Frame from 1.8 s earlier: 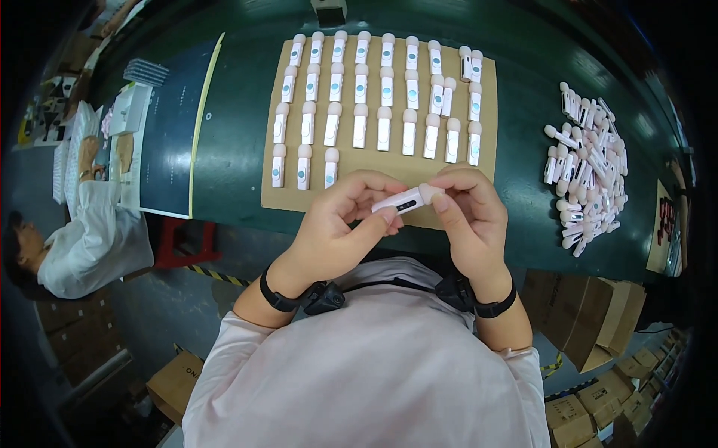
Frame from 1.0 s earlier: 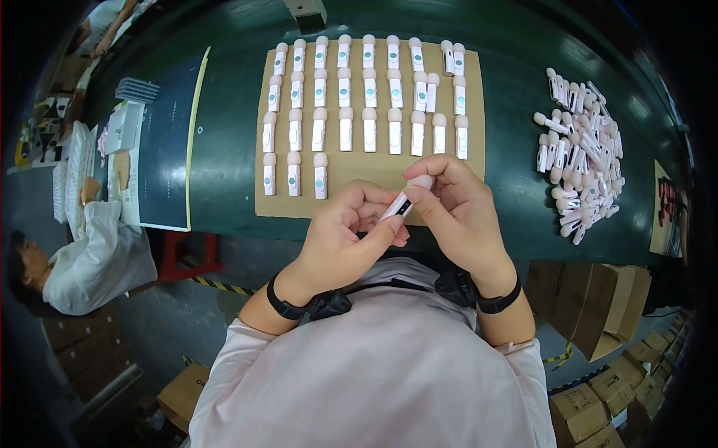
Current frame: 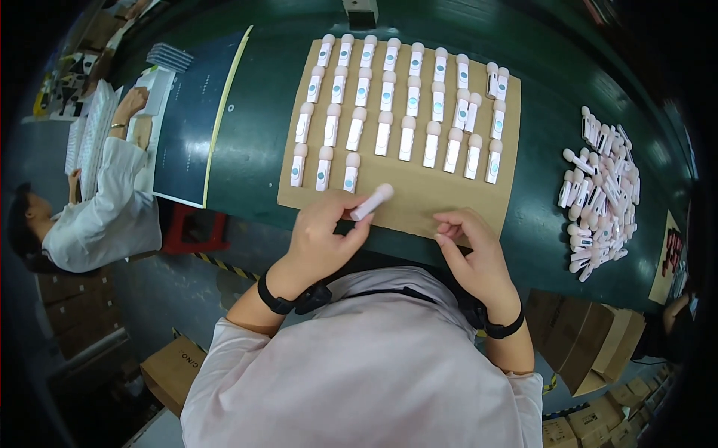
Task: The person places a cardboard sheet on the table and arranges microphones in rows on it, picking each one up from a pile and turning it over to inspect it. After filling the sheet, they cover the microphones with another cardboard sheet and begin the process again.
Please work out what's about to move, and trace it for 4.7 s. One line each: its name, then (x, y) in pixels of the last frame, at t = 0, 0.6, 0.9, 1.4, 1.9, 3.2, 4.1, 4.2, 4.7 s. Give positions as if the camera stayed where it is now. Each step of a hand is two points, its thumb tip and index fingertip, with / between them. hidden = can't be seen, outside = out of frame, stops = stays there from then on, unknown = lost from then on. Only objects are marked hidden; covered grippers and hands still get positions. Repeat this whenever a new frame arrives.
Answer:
small pink microphone: (372, 202) (373, 188) (378, 178) stops
small pink microphone: hidden hidden hidden hidden (589, 264) (457, 234) (446, 232) (435, 232) (400, 197)
left hand: (369, 217)/(368, 200) (365, 216)/(373, 198) (370, 208)/(379, 188) (395, 206)/(394, 203) (410, 216)/(391, 213) (435, 243)/(445, 219) (432, 244)/(436, 220) (420, 243)/(423, 220) (376, 213)/(381, 192)
right hand: (442, 237)/(440, 220) (434, 241)/(435, 235) (437, 241)/(439, 235) (532, 247)/(537, 241) (583, 271)/(588, 274) (456, 249)/(468, 227) (450, 245)/(455, 225) (438, 241)/(440, 222) (401, 230)/(399, 216)

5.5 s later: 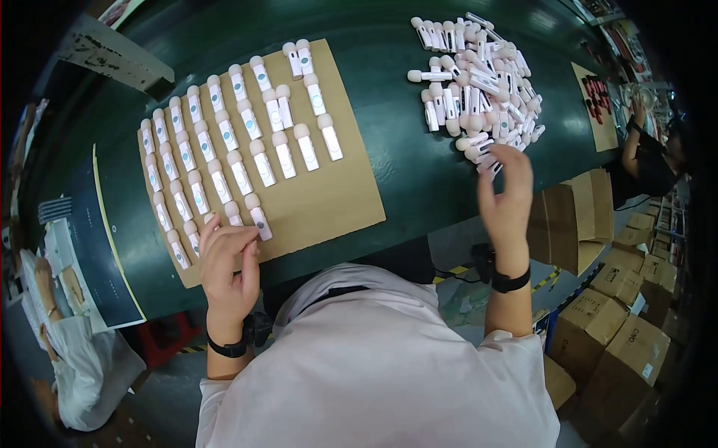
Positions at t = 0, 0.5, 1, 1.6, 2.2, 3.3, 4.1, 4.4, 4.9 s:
small pink microphone: hidden (460, 162) (338, 250) (331, 248) (327, 235) (281, 211) (275, 202) stops
left hand: (248, 242)/(253, 235) (270, 242)/(272, 232) (328, 265)/(319, 248) (329, 262)/(315, 239) (325, 244)/(312, 231) (270, 244)/(263, 220) (275, 250)/(269, 226) (285, 250)/(280, 228) (291, 253)/(285, 231)
right hand: (482, 167)/(487, 150) (474, 167)/(478, 154) (373, 241)/(378, 243) (359, 253)/(373, 240) (335, 233)/(330, 209) (305, 238)/(294, 228) (467, 180)/(464, 160) (501, 190)/(495, 165) (489, 193)/(480, 164)

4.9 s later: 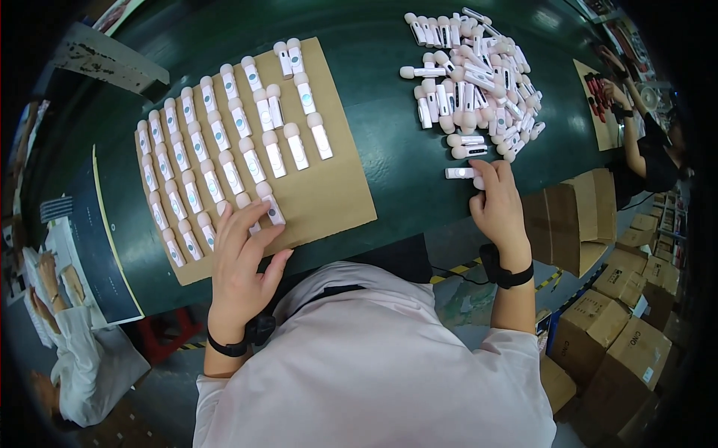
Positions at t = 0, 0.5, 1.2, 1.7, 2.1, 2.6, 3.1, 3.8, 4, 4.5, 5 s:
small pink microphone: (462, 172) (433, 181) (298, 237) (293, 243) (291, 250) (292, 250) (300, 246) (295, 212) (291, 199) (285, 199) (285, 199)
small pink microphone: (480, 183) (458, 194) (369, 234) (367, 244) (364, 251) (361, 251) (350, 262) (320, 253) (316, 235) (307, 237) (296, 247)
left hand: (282, 252)/(276, 230) (286, 252)/(279, 230) (296, 250)/(284, 224) (303, 254)/(292, 227) (306, 258)/(297, 233) (309, 254)/(305, 235) (312, 253)/(304, 231) (280, 232)/(279, 202) (280, 232)/(280, 203) (297, 251)/(294, 233) (300, 260)/(291, 234)
right hand: (488, 192)/(477, 162) (431, 193)/(437, 174) (332, 245)/(330, 219) (331, 248)/(326, 224) (326, 253)/(322, 231) (326, 252)/(318, 231) (315, 249)/(305, 230) (316, 239)/(307, 228) (312, 225)/(302, 209) (320, 248)/(308, 213) (320, 249)/(311, 229)

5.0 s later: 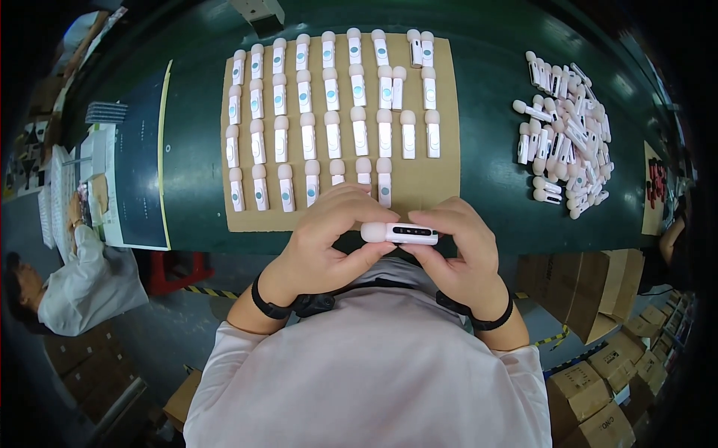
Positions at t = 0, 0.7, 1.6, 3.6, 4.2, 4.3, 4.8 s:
small pink microphone: (399, 233) (397, 231) (407, 196) (407, 183) stops
small pink microphone: hidden hidden hidden (432, 234) (431, 235) (430, 231) (441, 210)
left hand: (387, 246)/(393, 218) (389, 239)/(393, 219) (381, 218)/(392, 190) (408, 243)/(412, 224) (407, 243)/(409, 229) (406, 240)/(409, 227) (398, 229)/(403, 216)
right hand: (409, 242)/(415, 220) (412, 246)/(418, 221) (411, 227)/(408, 214) (429, 245)/(434, 221) (423, 244)/(429, 222) (426, 243)/(433, 219) (440, 221)/(446, 201)

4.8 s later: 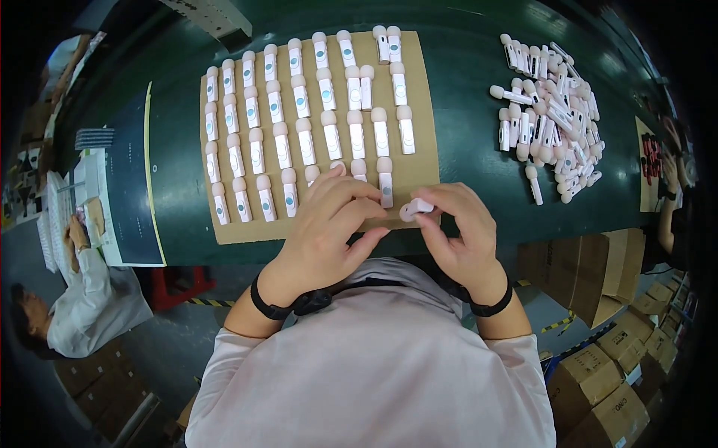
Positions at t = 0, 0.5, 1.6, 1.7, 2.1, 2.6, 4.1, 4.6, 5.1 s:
small pink microphone: (416, 208) (409, 193) (409, 183) (409, 183) (409, 183) (409, 183) hidden hidden hidden
small pink microphone: (534, 185) (534, 185) (534, 185) (534, 185) (534, 185) (534, 185) (534, 185) (534, 185) (519, 185)
left hand: (378, 230)/(379, 217) (356, 224)/(354, 212) (249, 165)/(251, 162) (239, 168)/(239, 168) (210, 183)/(204, 187) (187, 145)/(209, 130) (204, 189)/(192, 177) (212, 178)/(195, 161) (190, 180)/(176, 165)
right hand: (419, 218)/(421, 198) (416, 223)/(417, 215) unknown

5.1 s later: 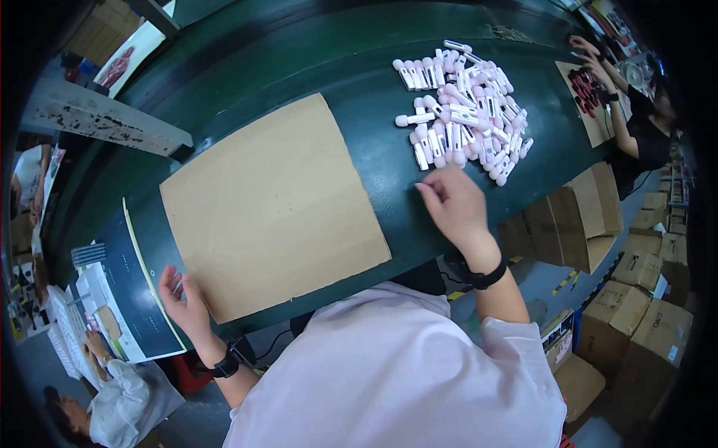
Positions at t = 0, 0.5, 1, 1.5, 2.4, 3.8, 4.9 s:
small pink microphone: (449, 194) (431, 201) (359, 272) (357, 287) (338, 278) (185, 233) (167, 195)
left hand: (185, 275)/(170, 265) (226, 275)/(214, 258) (338, 289)/(330, 266) (338, 298)/(334, 287) (325, 287)/(318, 267) (189, 240)/(182, 234) (178, 222)/(167, 206)
right hand: (418, 192)/(425, 178) (438, 209)/(442, 198) (362, 276)/(359, 264) (355, 285)/(353, 278) (352, 280)/(345, 269) (338, 263)/(313, 238) (343, 255)/(321, 232)

